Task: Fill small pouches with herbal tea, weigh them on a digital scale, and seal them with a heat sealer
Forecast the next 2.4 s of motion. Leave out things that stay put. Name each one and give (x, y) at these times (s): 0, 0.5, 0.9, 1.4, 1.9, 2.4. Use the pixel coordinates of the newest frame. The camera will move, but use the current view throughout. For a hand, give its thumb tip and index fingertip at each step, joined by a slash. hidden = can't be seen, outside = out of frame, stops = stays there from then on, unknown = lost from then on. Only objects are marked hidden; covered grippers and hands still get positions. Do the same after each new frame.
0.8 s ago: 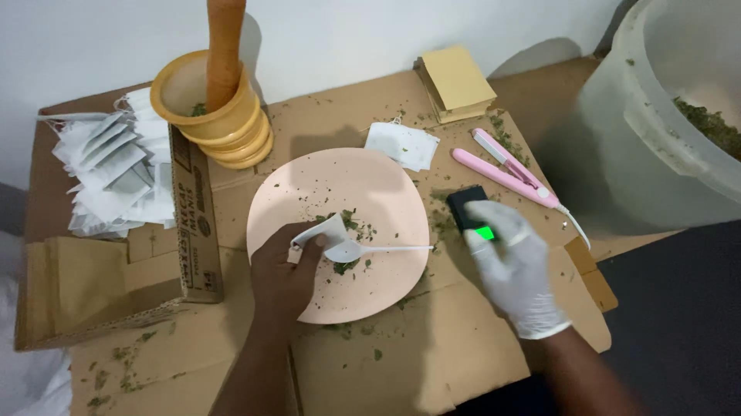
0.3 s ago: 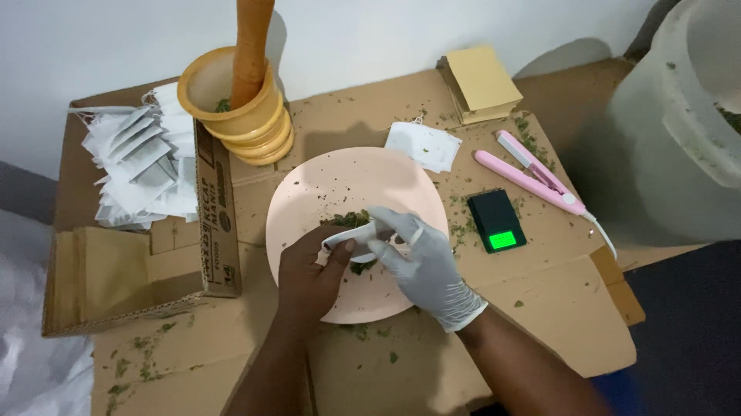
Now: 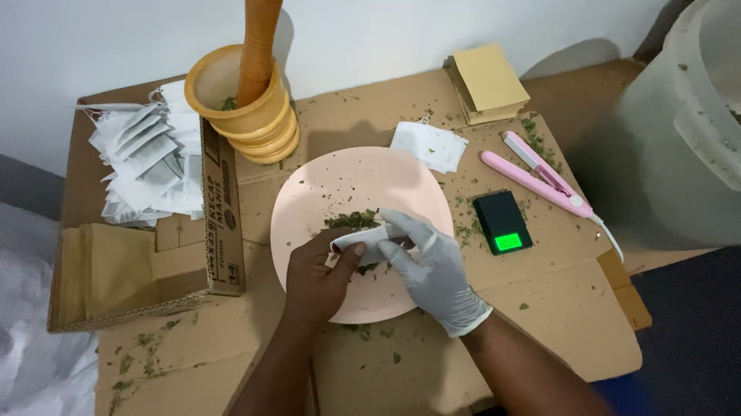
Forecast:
left hand: (364, 246)/(361, 231) (358, 241)/(358, 231) (352, 239)/(356, 230) (358, 243)/(355, 230) (354, 242)/(357, 231) (351, 239)/(356, 229)

